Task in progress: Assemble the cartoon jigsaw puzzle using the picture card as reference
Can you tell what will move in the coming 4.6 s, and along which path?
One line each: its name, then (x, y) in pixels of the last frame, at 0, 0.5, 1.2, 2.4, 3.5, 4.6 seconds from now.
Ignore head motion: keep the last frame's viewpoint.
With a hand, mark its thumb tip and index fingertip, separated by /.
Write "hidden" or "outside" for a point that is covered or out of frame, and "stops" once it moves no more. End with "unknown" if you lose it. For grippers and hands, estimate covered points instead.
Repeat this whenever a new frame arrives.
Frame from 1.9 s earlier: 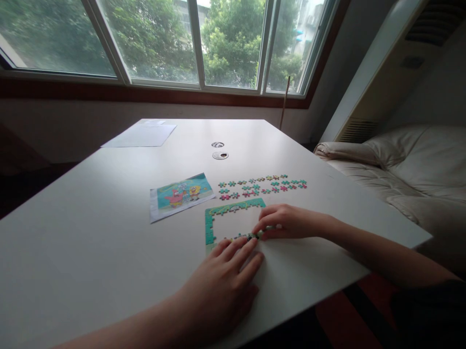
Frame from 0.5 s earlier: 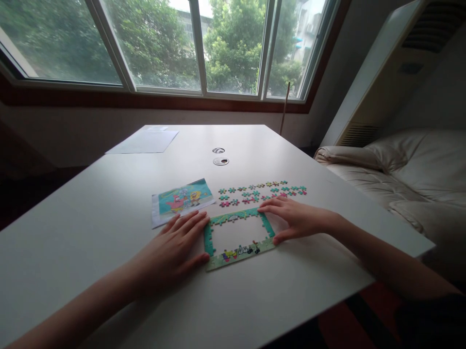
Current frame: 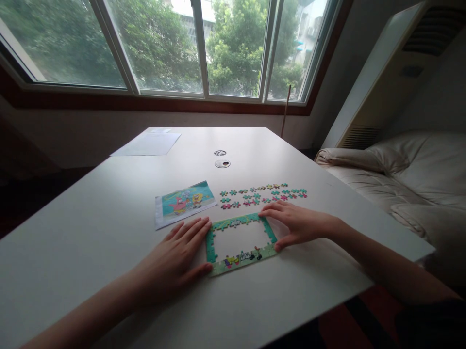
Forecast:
left hand: (209, 265)/(213, 225) (210, 263)/(215, 225) (210, 263)/(216, 225) (209, 258)/(213, 249) (218, 297)/(221, 289) (217, 292)/(222, 288)
right hand: (277, 250)/(259, 217) (268, 254)/(251, 219) (270, 255)/(252, 219) (269, 253)/(253, 221) (269, 253)/(253, 221) (305, 190)/(301, 189)

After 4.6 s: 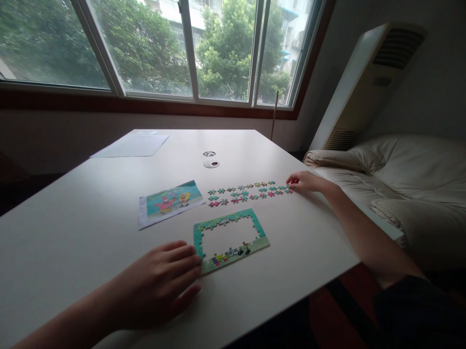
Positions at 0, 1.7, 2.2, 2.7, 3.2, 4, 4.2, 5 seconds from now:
pink jigsaw piece: (213, 204) (213, 204) (213, 204) (213, 207) (213, 210) (219, 231) (222, 250) (218, 247)
right hand: (291, 186)/(287, 186) (250, 204)/(241, 201) (242, 205)/(238, 205) (216, 209)/(217, 205) (216, 213)/(216, 209) (222, 228)/(219, 228) (224, 247)/(219, 250) (219, 252)/(214, 253)

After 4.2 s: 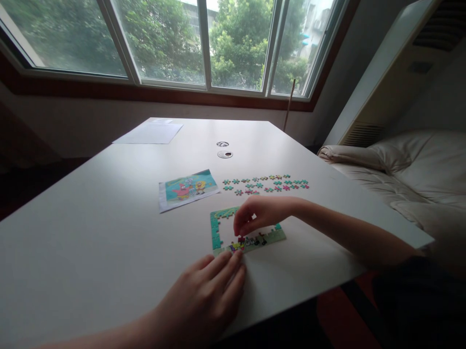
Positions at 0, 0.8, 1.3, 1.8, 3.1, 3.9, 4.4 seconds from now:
right hand: (242, 236)/(237, 238) (237, 240)/(232, 240) (241, 237)/(241, 234) (302, 175)/(302, 176) (308, 184)/(304, 185) (299, 184)/(297, 183) (287, 192)/(284, 187)

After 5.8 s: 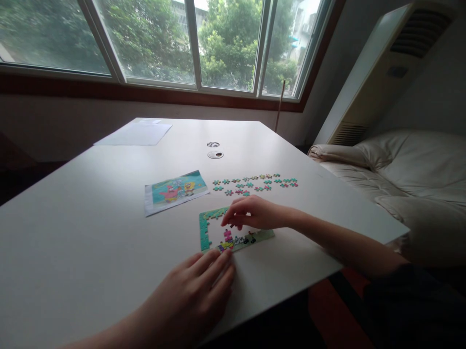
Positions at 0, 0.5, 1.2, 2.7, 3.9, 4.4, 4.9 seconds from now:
pink jigsaw piece: (228, 224) (220, 237) stops
pink jigsaw piece with dark markings: (239, 191) (239, 191) (239, 191) (239, 191) (239, 197) (241, 199) (233, 211)
right hand: (232, 222)/(223, 228) (221, 239)/(215, 238) (216, 239)/(213, 241) (255, 237)/(239, 212) (241, 198)/(239, 196) (243, 202)/(242, 198) (236, 210)/(234, 206)

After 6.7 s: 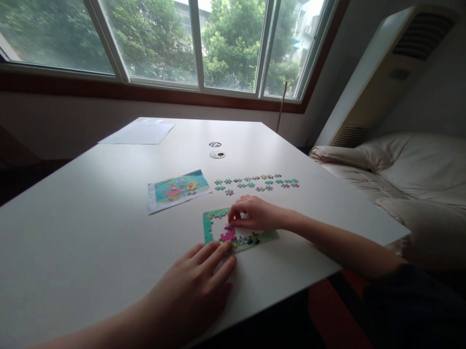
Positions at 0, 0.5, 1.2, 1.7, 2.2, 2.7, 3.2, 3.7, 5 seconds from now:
teal and pink jigsaw piece: (295, 185) (295, 185) (295, 185) (295, 186) (295, 186) (286, 184) (237, 210) (220, 227) (217, 234)
left hand: (226, 278)/(238, 267) (225, 278)/(238, 266) (224, 280)/(237, 267) (226, 278)/(239, 265) (225, 279)/(238, 266) (226, 278)/(239, 265) (213, 239)/(220, 239) (215, 228)/(217, 232) (203, 234)/(216, 236)
right hand: (232, 225)/(231, 225) (239, 214)/(237, 215) (295, 181)/(293, 181) (296, 190)/(296, 188) (297, 191)/(297, 189) (289, 188)/(290, 186) (245, 213)/(238, 211) (227, 232)/(224, 218) (225, 231)/(225, 230)

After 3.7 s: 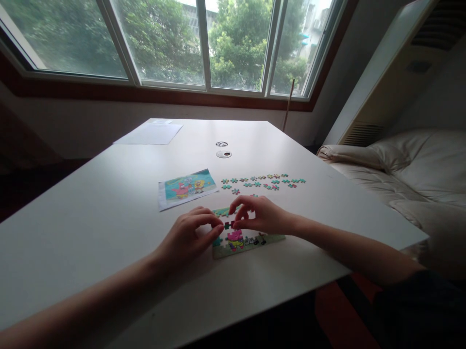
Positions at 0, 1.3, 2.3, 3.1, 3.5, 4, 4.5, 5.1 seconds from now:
teal and pink jigsaw piece: (227, 225) (224, 231) (224, 235) stops
left hand: (222, 226)/(224, 230) (210, 231)/(222, 234) (213, 233)/(225, 234) (214, 234)/(224, 235) (214, 237)/(228, 235) (212, 226)/(217, 221) (217, 232)/(220, 220) (218, 230)/(221, 216)
right hand: (234, 230)/(231, 217) (232, 229)/(232, 228) (245, 207)/(245, 208) (239, 227)/(240, 223) (239, 226)/(239, 223) (237, 227)/(236, 224) (228, 234)/(230, 228) (234, 235)/(235, 232)

